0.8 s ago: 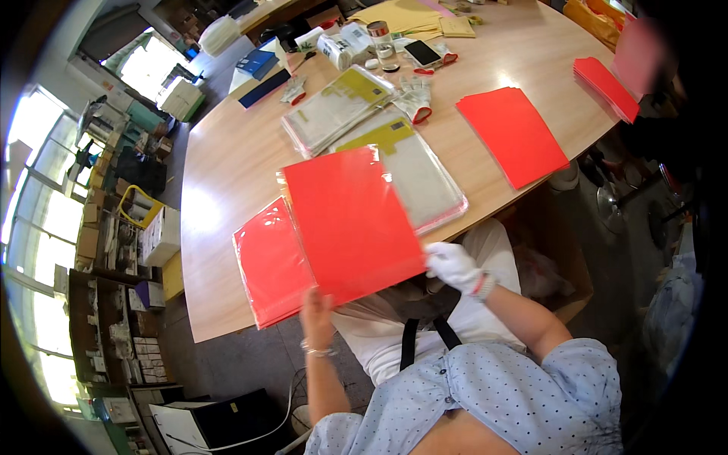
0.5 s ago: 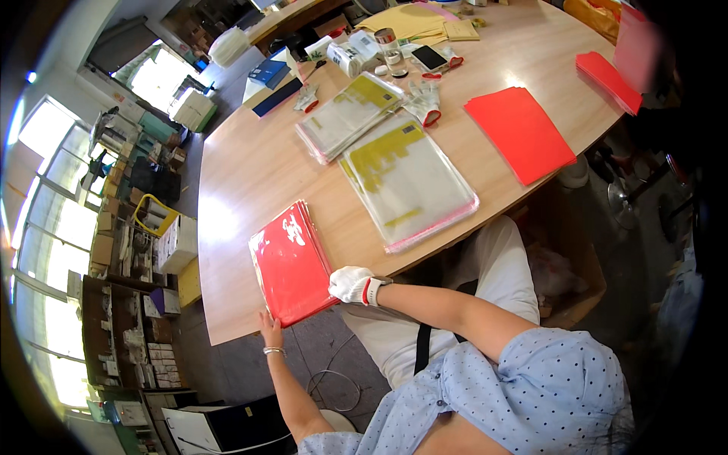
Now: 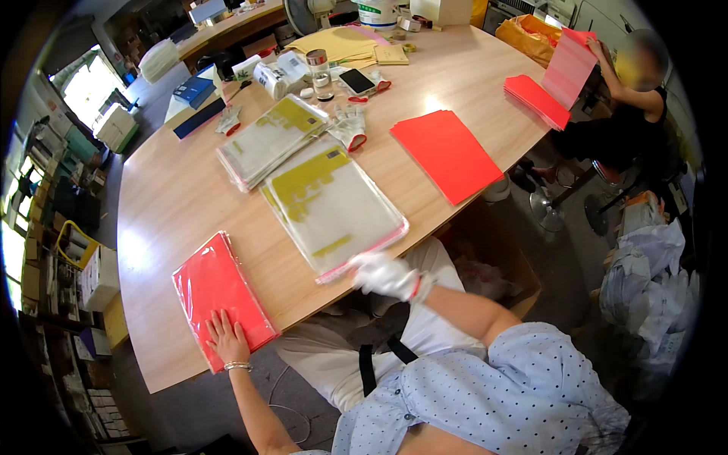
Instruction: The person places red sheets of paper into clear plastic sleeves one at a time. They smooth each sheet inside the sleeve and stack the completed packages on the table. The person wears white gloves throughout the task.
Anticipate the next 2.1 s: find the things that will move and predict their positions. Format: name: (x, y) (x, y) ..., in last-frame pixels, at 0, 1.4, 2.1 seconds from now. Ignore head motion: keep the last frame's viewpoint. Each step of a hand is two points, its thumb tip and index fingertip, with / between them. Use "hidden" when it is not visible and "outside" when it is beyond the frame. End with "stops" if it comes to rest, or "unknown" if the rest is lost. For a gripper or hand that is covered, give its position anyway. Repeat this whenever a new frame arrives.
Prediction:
loose red paper sheet: (447, 155) (461, 190) (409, 272)
empty clear plastic sleeve with yellow print: (334, 208) (334, 208) (320, 206)
left hand: (236, 325)/(222, 311) (320, 244)/(319, 244) (318, 248)/(320, 247)
right hand: (356, 277)/(352, 273) (506, 219)/(501, 216) (473, 285)/(464, 282)

